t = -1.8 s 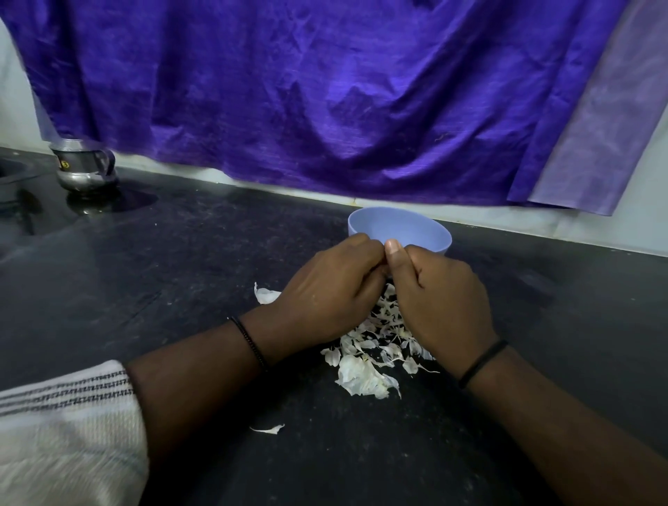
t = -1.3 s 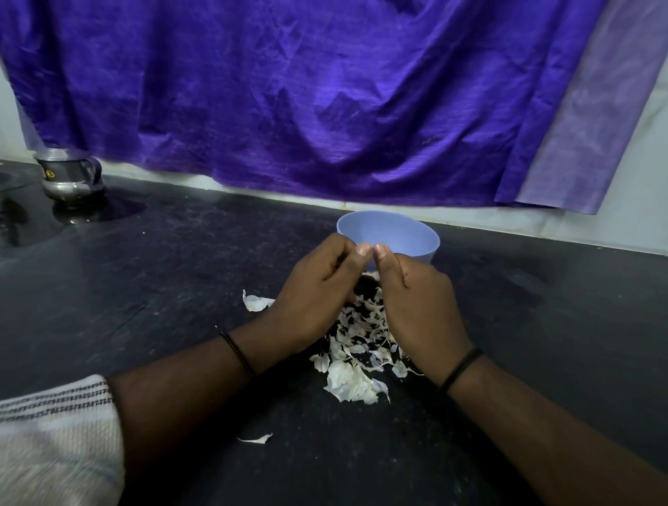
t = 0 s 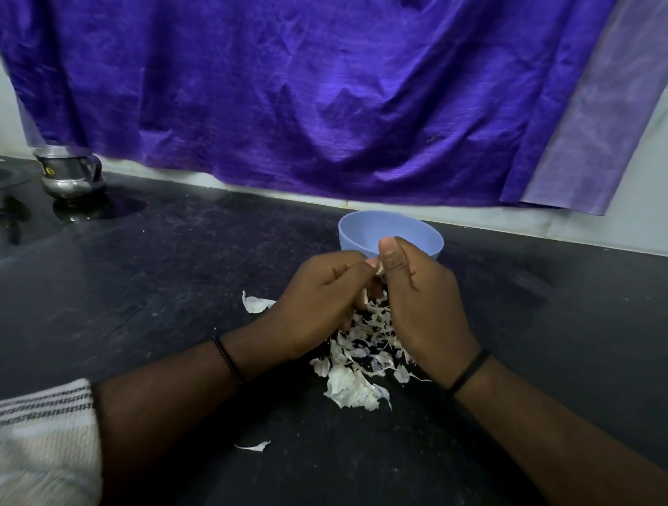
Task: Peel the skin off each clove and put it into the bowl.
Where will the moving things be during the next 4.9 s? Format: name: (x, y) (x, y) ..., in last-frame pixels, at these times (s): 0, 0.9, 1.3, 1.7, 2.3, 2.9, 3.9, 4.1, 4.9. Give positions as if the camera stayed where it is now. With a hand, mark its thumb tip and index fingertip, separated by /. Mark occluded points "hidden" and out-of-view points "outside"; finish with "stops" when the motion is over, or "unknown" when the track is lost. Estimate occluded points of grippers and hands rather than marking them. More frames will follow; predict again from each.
small garlic clove: (379, 268) (366, 269) (359, 269) (373, 264) (372, 263) (369, 259) (370, 261) (372, 256) (367, 261)
left hand: (370, 257)/(373, 295) (362, 274)/(348, 298) (354, 269)/(349, 290) (359, 274)/(357, 287) (353, 255)/(334, 289) (356, 256)/(359, 261) (349, 256)/(347, 270) (343, 253)/(339, 273) (361, 270)/(364, 262)
right hand: (387, 238)/(372, 276) (374, 243)/(369, 286) (363, 248)/(354, 285) (381, 245)/(371, 282) (368, 269)/(364, 258) (371, 266)/(374, 254) (375, 263)/(371, 255) (379, 260)/(374, 250) (372, 263)/(373, 258)

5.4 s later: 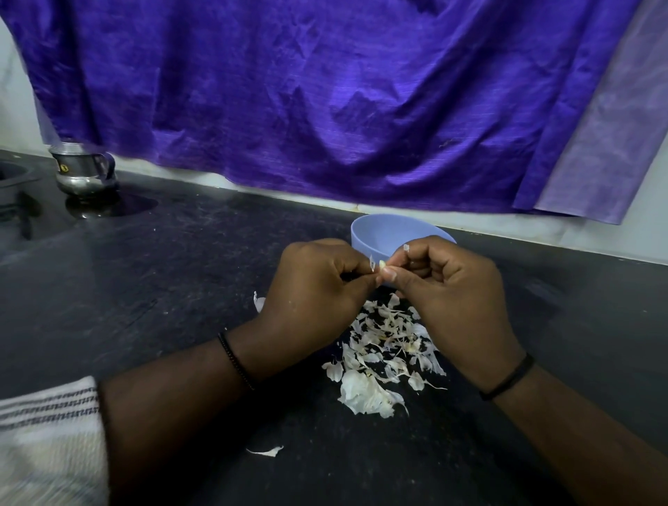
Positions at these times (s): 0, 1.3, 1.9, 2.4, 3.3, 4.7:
small garlic clove: (381, 266) (371, 246) (384, 261) (387, 264) (391, 264) (380, 260)
left hand: (383, 272)/(375, 278) (369, 256)/(369, 265) (383, 267)/(384, 265) (384, 273)/(387, 271) (382, 260)/(378, 260) (373, 261)/(378, 267)
right hand: (383, 270)/(387, 267) (383, 273)/(388, 262) (393, 263)/(388, 260) (389, 265)/(392, 270) (397, 270)/(401, 276) (385, 269)/(387, 260)

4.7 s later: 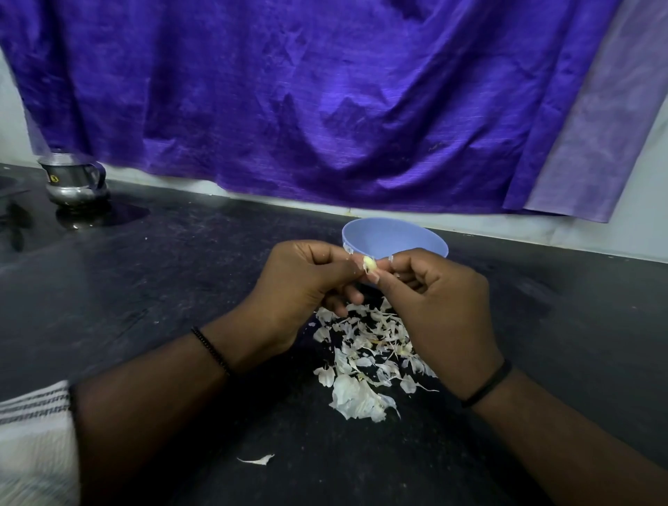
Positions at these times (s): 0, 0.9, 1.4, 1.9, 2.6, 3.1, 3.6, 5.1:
left hand: (362, 265)/(367, 271) (357, 270)/(362, 274) (358, 268)/(357, 274) (366, 276)/(360, 286) (349, 272)/(353, 275) (348, 271)/(354, 275) (352, 261)/(359, 259) (361, 250)/(357, 286)
right hand: (374, 272)/(376, 264) (370, 275)/(369, 270) (368, 271)/(370, 253) (371, 274)/(370, 277) (384, 262)/(377, 268) (374, 267)/(378, 267) (376, 266)/(380, 267) (375, 254)/(355, 286)

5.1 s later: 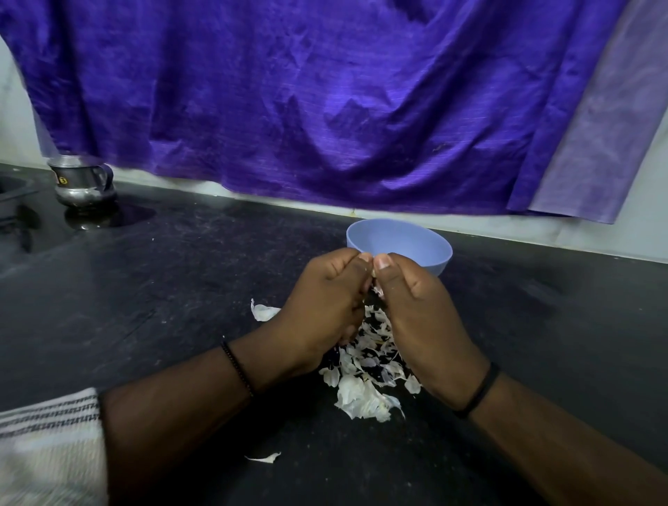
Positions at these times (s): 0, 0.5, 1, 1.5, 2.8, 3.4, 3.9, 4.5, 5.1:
slender curved garlic clove: hidden hidden hidden hidden hidden hidden hidden (390, 315) (391, 276)
left hand: (366, 252)/(362, 287) (363, 249)/(357, 283) (363, 256)/(365, 297) (359, 255)/(355, 290) (360, 305)/(349, 308) (352, 283)/(340, 287) (346, 293)/(341, 282) (358, 277)/(357, 278) (372, 274)/(377, 290)
right hand: (380, 255)/(360, 287) (373, 261)/(367, 280) (373, 273)/(377, 273) (368, 279)/(379, 268) (408, 219)/(408, 218) (405, 284)/(394, 278) (391, 306)/(384, 305) (393, 298)/(388, 302) (401, 270)/(387, 265)

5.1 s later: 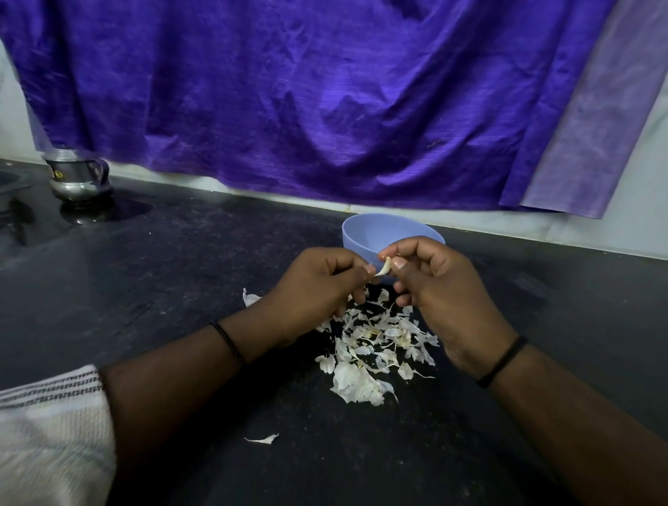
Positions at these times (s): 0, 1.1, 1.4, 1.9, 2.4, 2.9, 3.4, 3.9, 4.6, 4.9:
slender curved garlic clove: (385, 267) (375, 270) (372, 271) (369, 265) (374, 266) (379, 273) (378, 289) (381, 289) (383, 277) (381, 275)
left hand: (367, 266)/(371, 281) (371, 272)/(353, 290) (374, 269)/(356, 288) (356, 265)/(363, 285) (351, 257)/(361, 274) (361, 262)/(368, 256) (373, 293)/(369, 282) (375, 292)/(369, 281) (381, 278)/(373, 270) (377, 272)/(372, 272)
right hand: (395, 262)/(381, 257) (372, 267)/(378, 293) (377, 262)/(380, 294) (372, 260)/(373, 287) (379, 265)/(372, 292) (371, 288)/(377, 277) (366, 303)/(379, 295) (373, 304)/(378, 297) (379, 291)/(376, 291) (378, 289)/(377, 292)

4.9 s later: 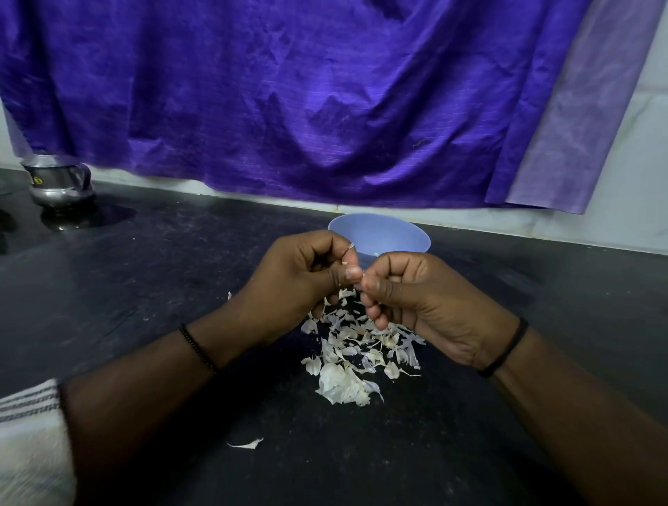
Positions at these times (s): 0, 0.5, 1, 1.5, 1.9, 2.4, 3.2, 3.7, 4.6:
slender curved garlic clove: (364, 274) (360, 263) (361, 257) (362, 254) (385, 234) (362, 248) (362, 253) (356, 255) (358, 260)
left hand: (360, 272)/(356, 272) (352, 260)/(354, 268) (345, 255)/(348, 261) (347, 253)/(349, 262) (351, 261)/(358, 266) (352, 255)/(360, 233) (349, 260)/(353, 258) (350, 259)/(355, 255) (355, 265)/(358, 259)
right hand: (361, 289)/(361, 291) (358, 279)/(356, 281) (362, 270)/(355, 257) (358, 268)/(357, 262) (392, 236)/(371, 240) (370, 251)/(357, 255) (373, 249)/(366, 254) (361, 261)/(359, 257) (361, 260)/(358, 263)

